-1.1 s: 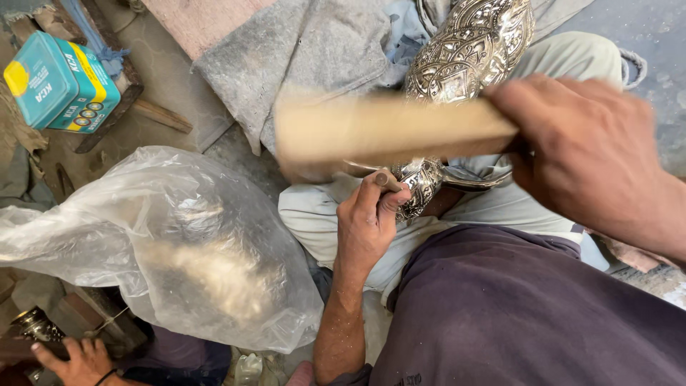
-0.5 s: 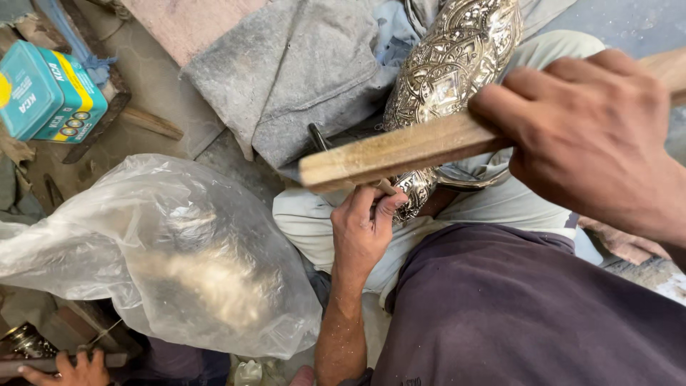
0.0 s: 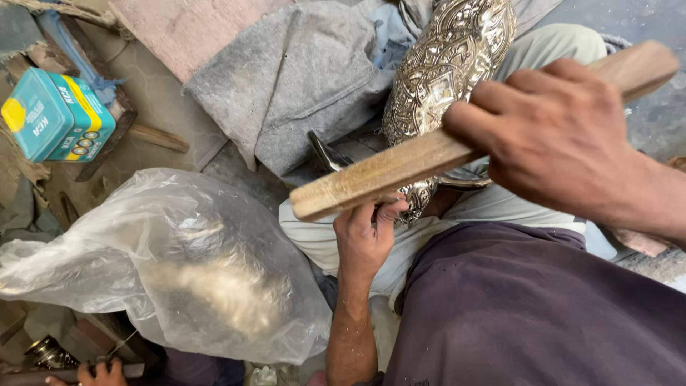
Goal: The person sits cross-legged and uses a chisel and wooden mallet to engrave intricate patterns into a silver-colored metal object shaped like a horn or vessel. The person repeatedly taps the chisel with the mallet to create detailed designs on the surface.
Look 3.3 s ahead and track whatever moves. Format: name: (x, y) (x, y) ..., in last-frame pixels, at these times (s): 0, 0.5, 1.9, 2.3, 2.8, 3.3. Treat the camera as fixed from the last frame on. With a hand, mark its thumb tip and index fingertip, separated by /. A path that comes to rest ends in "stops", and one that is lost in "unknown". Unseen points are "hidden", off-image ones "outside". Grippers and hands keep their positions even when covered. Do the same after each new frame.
wooden mallet stick: (482, 133) (372, 101) (484, 132) (475, 171) (520, 92) (637, 98)
small metal chisel: (386, 199) (381, 188) (389, 194) (397, 193) (409, 192) (426, 190)
left hand: (403, 199)/(393, 193) (402, 194)/(389, 192) (407, 195)/(392, 191) (402, 197)/(389, 188) (416, 203)/(409, 178) (416, 203)/(422, 180)
right hand: (489, 117)/(479, 113) (457, 126)/(450, 100) (503, 123)/(493, 114) (535, 169)/(551, 138) (532, 171)/(570, 124) (527, 169)/(533, 168)

